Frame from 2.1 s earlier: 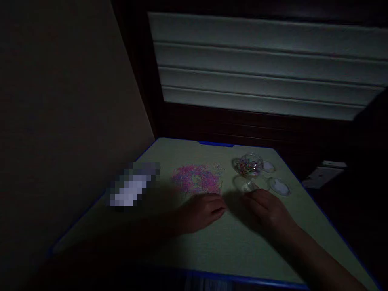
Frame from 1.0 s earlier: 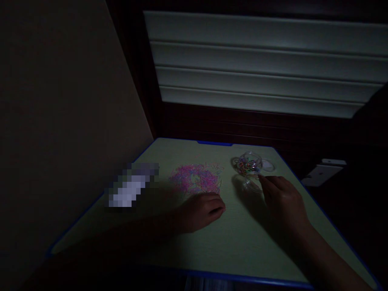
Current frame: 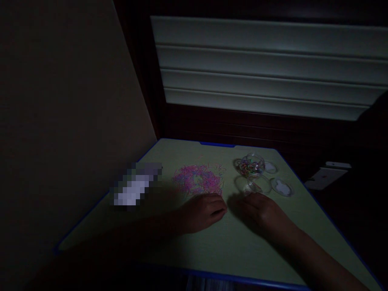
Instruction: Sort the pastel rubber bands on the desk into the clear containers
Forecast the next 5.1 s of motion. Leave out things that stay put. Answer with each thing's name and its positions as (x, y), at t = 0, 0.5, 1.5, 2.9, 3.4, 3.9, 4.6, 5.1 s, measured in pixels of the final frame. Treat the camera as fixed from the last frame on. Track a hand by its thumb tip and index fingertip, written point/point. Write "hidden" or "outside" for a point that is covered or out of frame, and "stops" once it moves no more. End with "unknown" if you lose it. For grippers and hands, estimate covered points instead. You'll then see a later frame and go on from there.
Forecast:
small pastel rubber band: hidden hidden hidden (230, 203) (229, 207) (236, 203) (260, 179) (259, 178)
left hand: (225, 212)/(226, 215) (197, 207)/(192, 209) (181, 199)/(183, 200) (225, 206)/(228, 208) (225, 208)/(225, 212) stops
right hand: (243, 209)/(236, 206) (245, 209)/(238, 205) (246, 208)/(238, 206) (241, 209)/(236, 202) (235, 212)/(233, 207) (239, 211)/(234, 209) (272, 188)/(262, 181) (271, 189)/(259, 181)

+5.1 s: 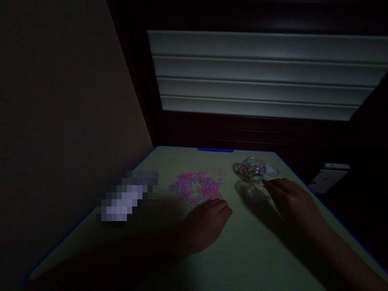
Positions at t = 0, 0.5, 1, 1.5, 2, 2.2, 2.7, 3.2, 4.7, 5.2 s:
small pastel rubber band: hidden hidden hidden hidden hidden hidden hidden (200, 201) (210, 204) (238, 179)
left hand: (226, 216)/(228, 222) (226, 217)/(226, 223) (209, 193)/(210, 197) (192, 206)/(193, 209) (193, 208)/(190, 207) (195, 211)/(192, 210) (190, 205)/(191, 209) (197, 206)/(196, 208) (202, 212)/(200, 213) (200, 211)/(199, 212)
right hand: (275, 192)/(262, 183) (259, 202)/(251, 193) (226, 192)/(221, 191) (216, 204)/(216, 204) (219, 206)/(220, 207) (219, 206)/(219, 206) (218, 208)/(217, 205) (215, 209)/(215, 208) (219, 209)/(215, 209) (248, 188)/(242, 182)

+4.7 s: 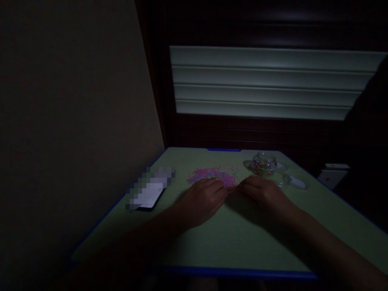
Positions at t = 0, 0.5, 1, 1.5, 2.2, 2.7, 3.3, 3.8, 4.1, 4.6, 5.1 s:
small pastel rubber band: (232, 190) (254, 169) (279, 168) hidden hidden hidden hidden hidden hidden hidden hidden
small pastel rubber band: hidden hidden hidden hidden hidden hidden hidden hidden hidden (220, 185) (230, 190)
left hand: (225, 197)/(223, 199) (222, 197)/(221, 199) (222, 197)/(220, 199) (218, 193)/(216, 195) (212, 198)/(209, 199) (209, 195)/(207, 201) (209, 193)/(213, 197) (206, 190)/(211, 192) (206, 190)/(212, 191) (211, 191)/(216, 193) (219, 194)/(222, 196)
right hand: (241, 193)/(237, 195) (265, 175)/(258, 171) (287, 173)/(283, 175) (267, 174)/(264, 173) (246, 193)/(243, 196) (244, 193)/(242, 197) (244, 192)/(243, 198) (243, 193)/(243, 198) (243, 193)/(243, 197) (242, 192)/(239, 193) (238, 199)/(230, 195)

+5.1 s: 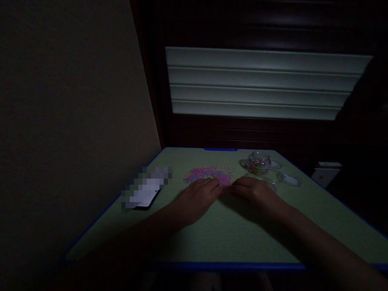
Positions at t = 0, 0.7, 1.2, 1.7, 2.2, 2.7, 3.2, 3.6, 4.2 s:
small pastel rubber band: (226, 188) (226, 189) (227, 189) (265, 165) (270, 166) (269, 167) (271, 167) hidden hidden
left hand: (215, 192)/(218, 194) (218, 195)/(220, 195) (218, 196)/(220, 195) (215, 193)/(217, 196) (213, 192)/(216, 194) (209, 187)/(212, 189) (206, 188)/(210, 189) (214, 195)/(213, 198) (205, 195)/(208, 200)
right hand: (233, 196)/(225, 193) (232, 196)/(225, 196) (234, 195)/(227, 196) (271, 171)/(267, 172) (277, 171)/(271, 173) (277, 172)/(271, 173) (277, 172)/(272, 173) (264, 169)/(261, 172) (250, 174)/(245, 175)

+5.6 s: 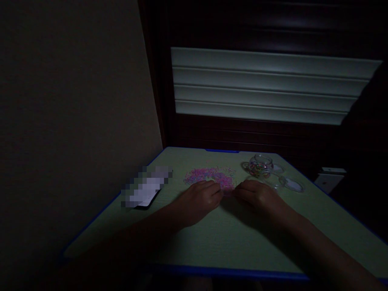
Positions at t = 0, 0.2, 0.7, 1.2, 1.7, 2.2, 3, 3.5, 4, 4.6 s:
small pastel rubber band: (228, 192) (228, 192) (229, 191) (265, 169) (271, 172) (267, 171) hidden hidden hidden hidden
left hand: (220, 199)/(219, 199) (220, 199)/(218, 199) (220, 200)/(219, 200) (217, 195)/(213, 197) (217, 194)/(213, 198) (214, 193)/(211, 196) (210, 189)/(211, 191) (208, 190)/(212, 192) (206, 187)/(210, 190) (216, 191)/(214, 195)
right hand: (238, 197)/(232, 199) (239, 197)/(231, 198) (239, 197)/(231, 198) (272, 176)/(266, 175) (278, 178)/(274, 181) (273, 179)/(269, 178) (243, 193)/(238, 198) (244, 194)/(241, 198) (243, 194)/(238, 197) (241, 191)/(236, 195)

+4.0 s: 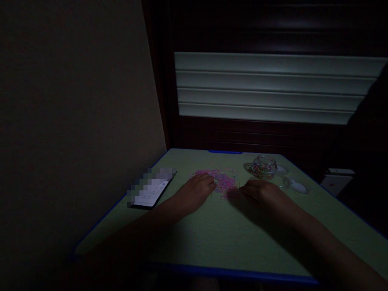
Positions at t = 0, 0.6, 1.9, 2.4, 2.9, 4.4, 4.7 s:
small pastel rubber band: hidden (221, 187) (230, 192) (238, 188) (266, 169) hidden hidden
left hand: (210, 188)/(214, 191) (219, 192)/(217, 195) (226, 199)/(224, 202) (225, 199)/(223, 200) (223, 197)/(222, 201) (219, 193)/(217, 196) (222, 198)/(219, 200)
right hand: (246, 195)/(241, 198) (245, 192)/(240, 195) (240, 197)/(235, 199) (244, 191)/(243, 195) (274, 177)/(269, 174) (244, 198)/(243, 202) (245, 195)/(243, 200)

